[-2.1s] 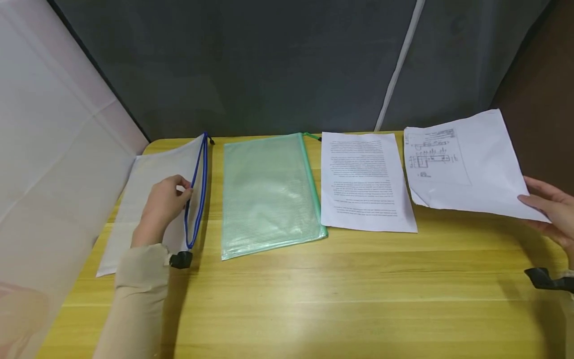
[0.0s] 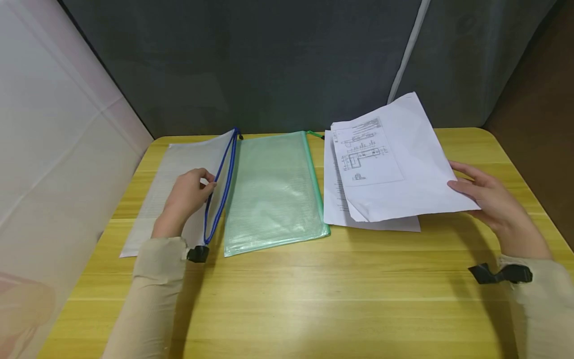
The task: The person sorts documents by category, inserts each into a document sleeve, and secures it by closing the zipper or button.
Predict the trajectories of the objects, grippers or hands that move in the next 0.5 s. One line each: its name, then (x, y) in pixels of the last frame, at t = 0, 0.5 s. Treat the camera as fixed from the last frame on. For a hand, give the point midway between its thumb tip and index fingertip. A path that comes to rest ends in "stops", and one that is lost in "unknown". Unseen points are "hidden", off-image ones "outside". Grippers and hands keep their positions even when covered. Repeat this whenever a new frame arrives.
clear document sleeve with blue zipper: (181, 194) (215, 177)
left hand: (204, 184) (234, 172)

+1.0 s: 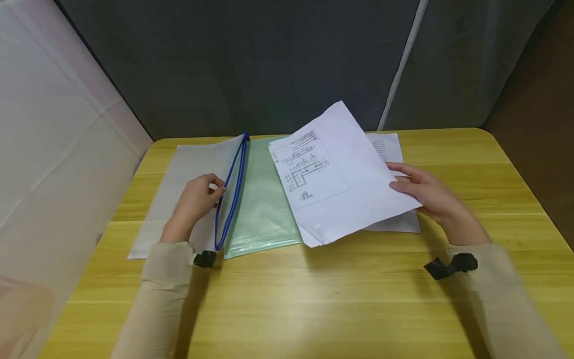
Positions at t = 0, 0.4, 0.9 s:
clear document sleeve with blue zipper: hidden (212, 182) (224, 169)

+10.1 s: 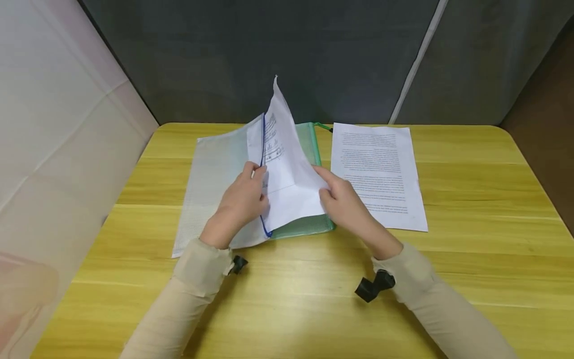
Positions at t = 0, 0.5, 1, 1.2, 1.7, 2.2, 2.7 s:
paper with technical drawing: hidden (281, 179) (266, 164) (264, 163) (248, 173) (234, 176) (228, 176)

